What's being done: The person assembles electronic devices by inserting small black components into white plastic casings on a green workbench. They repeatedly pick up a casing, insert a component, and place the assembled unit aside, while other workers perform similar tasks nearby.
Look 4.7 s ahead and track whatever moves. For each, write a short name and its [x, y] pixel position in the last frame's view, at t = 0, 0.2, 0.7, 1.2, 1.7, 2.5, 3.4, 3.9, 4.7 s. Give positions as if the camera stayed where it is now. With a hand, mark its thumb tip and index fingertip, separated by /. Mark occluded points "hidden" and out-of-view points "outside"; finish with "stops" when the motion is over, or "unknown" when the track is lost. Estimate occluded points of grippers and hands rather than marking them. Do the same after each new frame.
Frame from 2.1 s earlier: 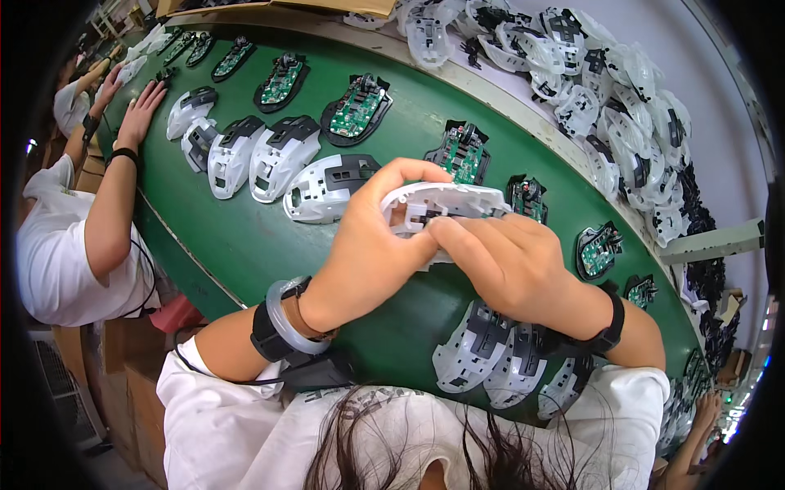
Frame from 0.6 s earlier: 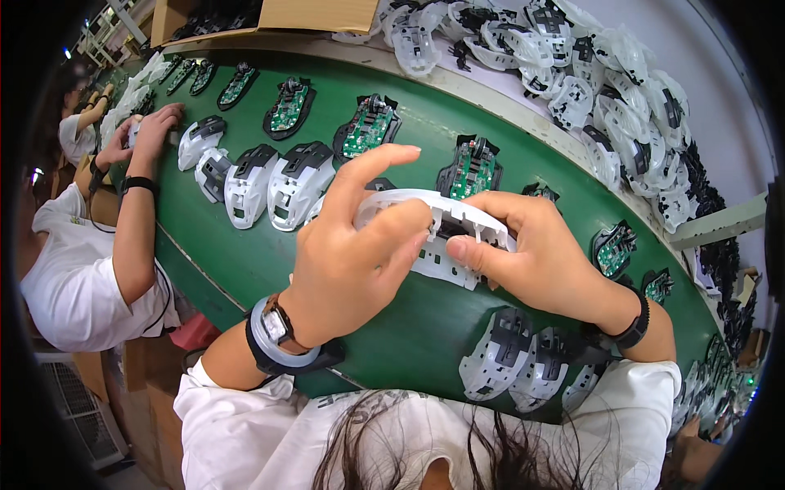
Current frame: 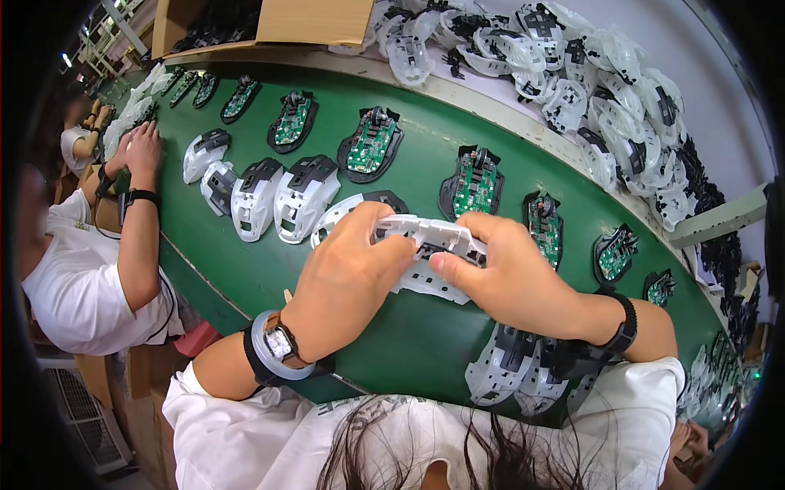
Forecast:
white mouse casing: [429, 254] [429, 284] [438, 280] [474, 363] stops
white mouse casing: [353, 213] [353, 213] [353, 213] [353, 213] [371, 216] [361, 206] [327, 217] [328, 229] [320, 222]
small black button insert: [433, 249] [431, 282] [434, 269] hidden hidden hidden hidden hidden hidden
small black button insert: hidden hidden hidden hidden hidden [375, 210] [341, 216] [343, 228] hidden
left hand: [404, 262]/[405, 248] [393, 288]/[400, 272] [406, 294]/[403, 273] [389, 322]/[428, 273] [326, 186]/[396, 182] [365, 224]/[374, 164] [337, 232]/[347, 173] [326, 247]/[344, 186] [326, 241]/[344, 193]
right hand: [439, 259]/[450, 258] [452, 297]/[466, 286] [452, 70]/[450, 69] [468, 81]/[466, 78] [462, 73]/[463, 72] [416, 222]/[396, 205] [393, 261]/[369, 228] [374, 242]/[378, 205] [347, 264]/[326, 248]

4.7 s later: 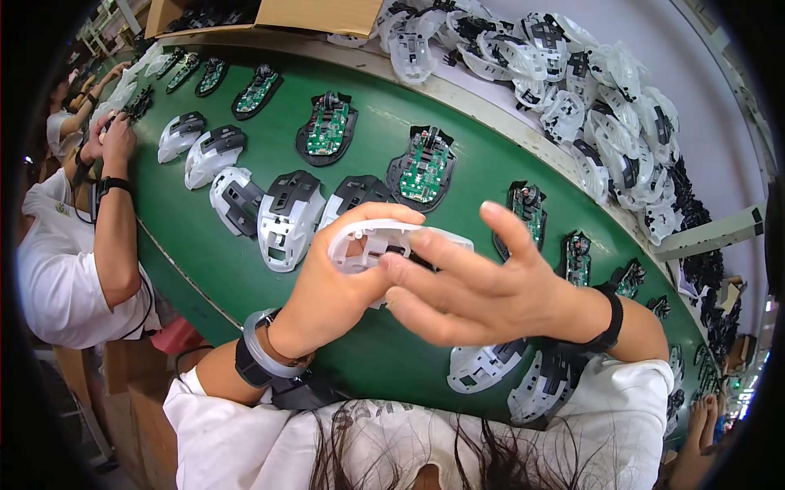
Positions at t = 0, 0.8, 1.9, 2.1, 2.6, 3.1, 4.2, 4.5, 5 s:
white mouse casing: [399, 249] [372, 250] [377, 291] [423, 310] [453, 326] [431, 304] [456, 286] [457, 289] [437, 276]
black side button piece: hidden hidden hidden [646, 316] hidden hidden [502, 285] [478, 273] [454, 298]
left hand: [394, 264]/[414, 217] [359, 286]/[332, 291] [377, 313]/[318, 209] [434, 348]/[377, 288] [455, 326]/[476, 290] [426, 301]/[440, 261] [433, 315]/[435, 257] [461, 312]/[464, 247] [447, 328]/[453, 251]
right hand: [419, 287]/[410, 276] [431, 49]/[430, 37] [590, 277]/[585, 268] [659, 299]/[645, 297] [539, 106]/[539, 102] [524, 103]/[528, 102] [515, 296]/[512, 271] [489, 285]/[493, 256] [483, 297]/[478, 278]

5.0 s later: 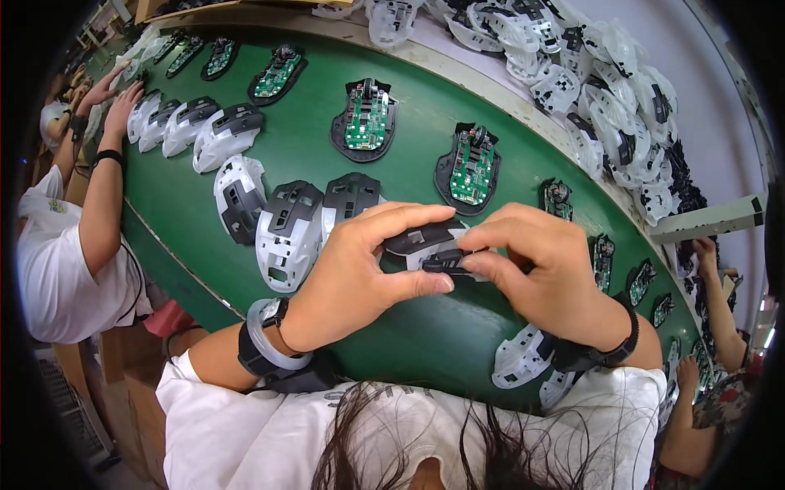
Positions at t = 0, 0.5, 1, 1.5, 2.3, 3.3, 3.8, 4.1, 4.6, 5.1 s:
white mouse casing: [432, 245] [432, 245] [463, 370] [494, 388] stops
white mouse casing: [351, 206] [351, 206] [351, 206] [331, 218] [384, 237] [352, 239] [474, 294] [490, 275] [496, 265] [465, 265]
small black button insert: hidden hidden [558, 267] [526, 258] [382, 234] hidden hidden hidden hidden hidden
black side button piece: hidden hidden hidden hidden hidden hidden hidden hidden [506, 295] [486, 286]
left hand: [440, 293]/[446, 218] [446, 290]/[415, 179] [441, 390]/[503, 331] [338, 254]/[345, 206] [382, 250]/[390, 191] [379, 269]/[385, 218] [469, 319]/[481, 221] [488, 346]/[479, 228] [486, 323]/[497, 217] [473, 311]/[477, 226]
right hand: [475, 263]/[469, 243] [458, 289]/[453, 214] [546, 201]/[526, 240] [539, 251]/[536, 240] [426, 264]/[410, 232] [387, 304]/[380, 285] [666, 252]/[666, 241] [689, 257]/[692, 251] [525, 333]/[525, 333] [502, 323]/[503, 302]

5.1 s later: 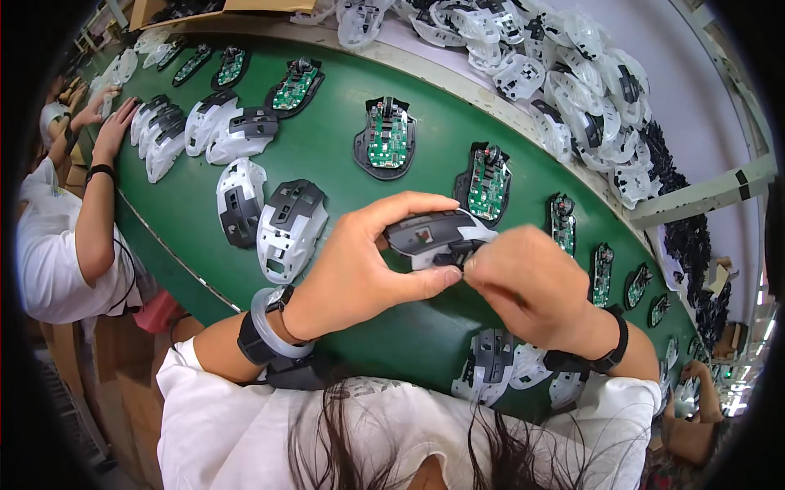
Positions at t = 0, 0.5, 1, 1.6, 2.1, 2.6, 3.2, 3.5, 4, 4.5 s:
white mouse casing: [439, 239] [433, 232] [434, 358] stops
white mouse casing: [291, 230] [291, 230] [291, 230] [261, 207] [228, 220] [338, 183] [341, 194] [310, 176] [303, 188] [294, 204]
black side button piece: [457, 254] [438, 252] hidden hidden hidden hidden hidden hidden hidden hidden
small black button insert: hidden hidden hidden hidden hidden [498, 108] [391, 152] [335, 191] [323, 199] [316, 211]
left hand: [448, 277]/[448, 205] [436, 275]/[419, 178] [354, 268]/[365, 202] [285, 247]/[284, 192] [209, 201]/[239, 176] [318, 176]/[350, 144] [322, 176]/[360, 162] [297, 160]/[335, 139] [323, 217]/[331, 154] [311, 225]/[322, 165]
right hand: [477, 289]/[472, 265] [448, 279]/[463, 205] [463, 115]/[468, 77] [424, 49]/[411, 40] [472, 71]/[473, 61] [506, 105]/[507, 95] [387, 168]/[391, 144] [364, 205]/[358, 188] [361, 216]/[339, 195] [356, 223]/[339, 207]

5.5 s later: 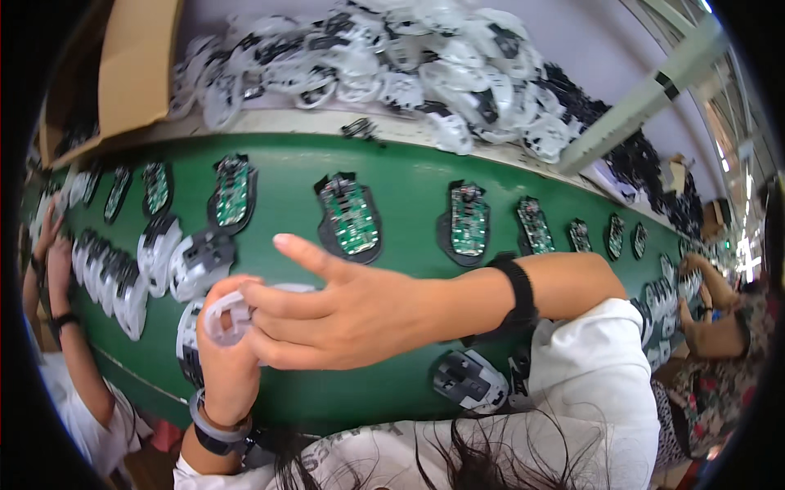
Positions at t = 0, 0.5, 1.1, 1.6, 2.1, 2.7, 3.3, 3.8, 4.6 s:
white mouse casing: [245, 312] [284, 325] [347, 298] [317, 301] [311, 291] [317, 309] [454, 372] stops
white mouse casing: [190, 343] [190, 343] [190, 343] [190, 343] [190, 343] [190, 343] [190, 343] [226, 361] [259, 273]
white mouse casing: [202, 262] [202, 262] [202, 262] [202, 262] [202, 262] [202, 262] [216, 271] [166, 321] [166, 321]
black side button piece: hidden hidden hidden [340, 294] [337, 293] [335, 326] hidden hidden hidden
left hand: [269, 318]/[254, 286] [208, 333]/[277, 266] [345, 338]/[323, 249] [341, 325]/[325, 259] [348, 334]/[313, 261] [336, 343]/[285, 254] [241, 298]/[241, 268] [244, 386]/[207, 340] [293, 333]/[250, 207]
right hand: [289, 347]/[266, 333] [626, 138]/[621, 136] [612, 166]/[608, 149] [357, 287]/[354, 265] [354, 295]/[350, 276] [352, 339]/[331, 256] [360, 132]/[392, 124] [388, 147]/[408, 144] [308, 286]/[290, 267]

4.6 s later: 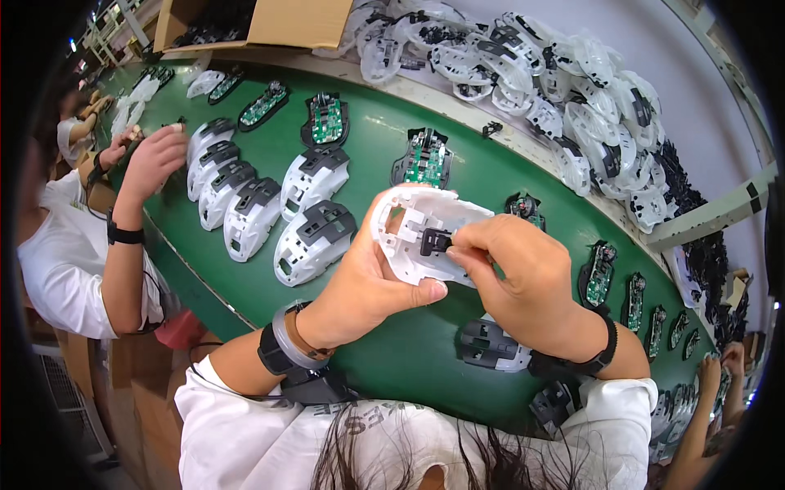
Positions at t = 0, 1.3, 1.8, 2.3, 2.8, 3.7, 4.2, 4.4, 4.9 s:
white mouse casing: [432, 235] [411, 256] [422, 268] [485, 272] [472, 269] [470, 268] [496, 338] stops
white mouse casing: [314, 243] [314, 243] [314, 243] [314, 243] [314, 243] [314, 243] [314, 243] [314, 243] [434, 249]
small black button insert: [435, 241] [413, 254] [414, 275] hidden hidden hidden hidden hidden hidden
black side button piece: hidden hidden hidden hidden [622, 275] [474, 281] hidden hidden hidden
small black button insert: [492, 129] [492, 129] [492, 129] [492, 129] [492, 129] [492, 129] [492, 129] [497, 132] [452, 237]
left hand: [452, 292]/[429, 177] [422, 269]/[428, 219] [400, 264]/[415, 213] [461, 316]/[476, 221] [463, 287]/[471, 232] [471, 299]/[454, 224] [374, 251]/[374, 228] [341, 261]/[346, 224] [402, 211]/[449, 205]
right hand: [463, 259]/[465, 240] [449, 299]/[435, 272] [706, 239]/[703, 229] [675, 244]/[677, 245] [616, 285]/[625, 256] [473, 298]/[478, 232] [513, 187]/[504, 167] [497, 136]/[493, 127] [478, 248]/[486, 231]

